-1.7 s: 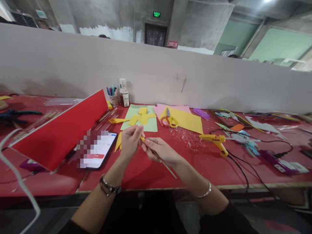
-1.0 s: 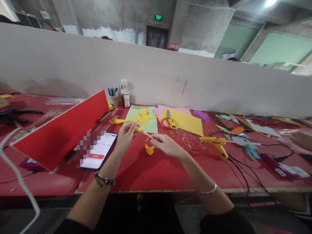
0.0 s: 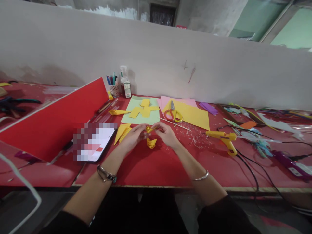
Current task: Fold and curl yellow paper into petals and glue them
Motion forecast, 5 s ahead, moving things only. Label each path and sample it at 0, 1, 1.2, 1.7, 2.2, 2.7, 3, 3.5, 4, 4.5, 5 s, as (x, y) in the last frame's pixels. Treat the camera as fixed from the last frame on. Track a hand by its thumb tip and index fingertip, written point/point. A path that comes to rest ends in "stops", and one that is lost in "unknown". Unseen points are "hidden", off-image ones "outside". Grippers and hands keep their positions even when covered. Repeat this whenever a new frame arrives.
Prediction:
bunch of curled yellow paper petals: (149, 130) (153, 133) (154, 130) (149, 126) (150, 126) (150, 128) (150, 128) (150, 126) (149, 126) (154, 123) (152, 128)
left hand: (147, 127)/(149, 126) (150, 129)/(151, 131) (153, 133)/(153, 135) (152, 130)/(152, 129) (151, 130)/(152, 126) (151, 130)/(153, 128) (150, 130)/(153, 130) (148, 129)/(150, 124) (150, 130)/(151, 123) (141, 126)/(143, 123) (149, 131)/(147, 124)
right hand: (155, 130)/(152, 130) (156, 131)/(154, 126) (156, 130)/(156, 124) (154, 130)/(153, 130) (157, 128)/(154, 129) (156, 129)/(154, 130) (157, 129)/(155, 130) (156, 129)/(154, 130) (157, 128)/(155, 129) (161, 126)/(159, 127) (154, 132)/(154, 134)

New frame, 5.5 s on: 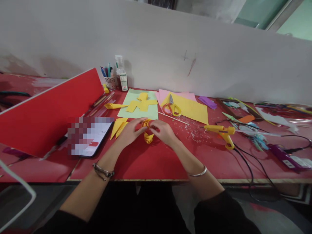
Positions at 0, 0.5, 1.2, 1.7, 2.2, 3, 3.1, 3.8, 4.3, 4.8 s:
bunch of curled yellow paper petals: (147, 124) (146, 124) (153, 118) (152, 119) (152, 122) (151, 122) stops
bunch of curled yellow paper petals: (149, 138) (149, 138) (149, 138) (149, 138) (150, 137) (146, 126) (146, 125) (147, 124) (147, 124) (144, 123)
left hand: (147, 127)/(148, 120) (141, 125)/(146, 120) (129, 127)/(124, 116) (134, 123)/(133, 115) (153, 146)/(154, 136) (149, 130)/(144, 116) (148, 129)/(145, 117) (145, 126)/(145, 115) (145, 127)/(145, 115) (140, 124)/(143, 118)
right hand: (150, 129)/(149, 130) (152, 127)/(151, 128) (156, 123)/(156, 125) (154, 124)/(154, 125) (158, 127)/(156, 123) (151, 131)/(151, 132) (150, 132)/(152, 132) (151, 128)/(151, 128) stops

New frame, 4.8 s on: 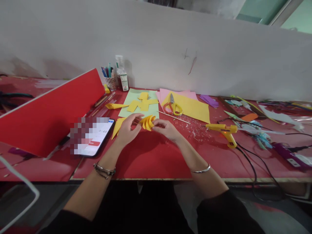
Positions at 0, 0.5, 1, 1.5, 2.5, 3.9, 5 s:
bunch of curled yellow paper petals: (150, 122) (151, 122) (150, 121) (149, 122) (164, 131) (160, 141) (160, 141)
bunch of curled yellow paper petals: (145, 123) (148, 123) (145, 120) (141, 121) (154, 122) (146, 127) (147, 125)
yellow hot glue gun: (225, 131) (225, 131) (225, 131) (225, 131) (225, 131) (225, 131) (188, 110)
left hand: (141, 124)/(144, 117) (146, 125)/(145, 122) (137, 119)/(137, 121) (136, 118)/(136, 120) (148, 126)/(145, 119) (143, 121)/(144, 126) (141, 122)/(142, 124)
right hand: (152, 128)/(153, 128) (154, 128)/(154, 127) (154, 126)/(155, 126) (151, 127)/(152, 124) (169, 130)/(168, 130) (202, 132)/(200, 133) (177, 121)/(188, 119)

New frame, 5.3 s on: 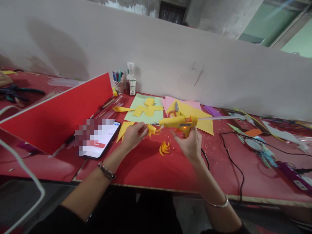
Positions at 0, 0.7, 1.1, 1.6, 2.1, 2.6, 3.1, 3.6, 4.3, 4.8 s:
bunch of curled yellow paper petals: (153, 130) (154, 130) (154, 129) (153, 128) (152, 128) (152, 128) (152, 130) (152, 132) (150, 139) (150, 138)
yellow hot glue gun: (181, 124) (176, 123) (176, 123) (176, 123) (175, 123) (174, 123) (173, 123) (194, 125) (212, 139) (213, 140)
left hand: (147, 129)/(146, 134) (147, 129)/(146, 134) (147, 129)/(147, 133) (147, 128)/(145, 133) (147, 128)/(145, 132) (147, 127)/(145, 131) (146, 127)/(146, 131) (145, 130)/(146, 133) (148, 135)/(149, 136) (115, 124)/(119, 115)
right hand: (172, 131)/(181, 125) (176, 131)/(178, 124) (177, 131)/(178, 125) (177, 132)/(178, 125) (178, 132)/(179, 126) (178, 132)/(179, 125) (177, 132)/(178, 123) (190, 132)/(196, 128) (212, 149)/(217, 146) (204, 158)/(203, 154)

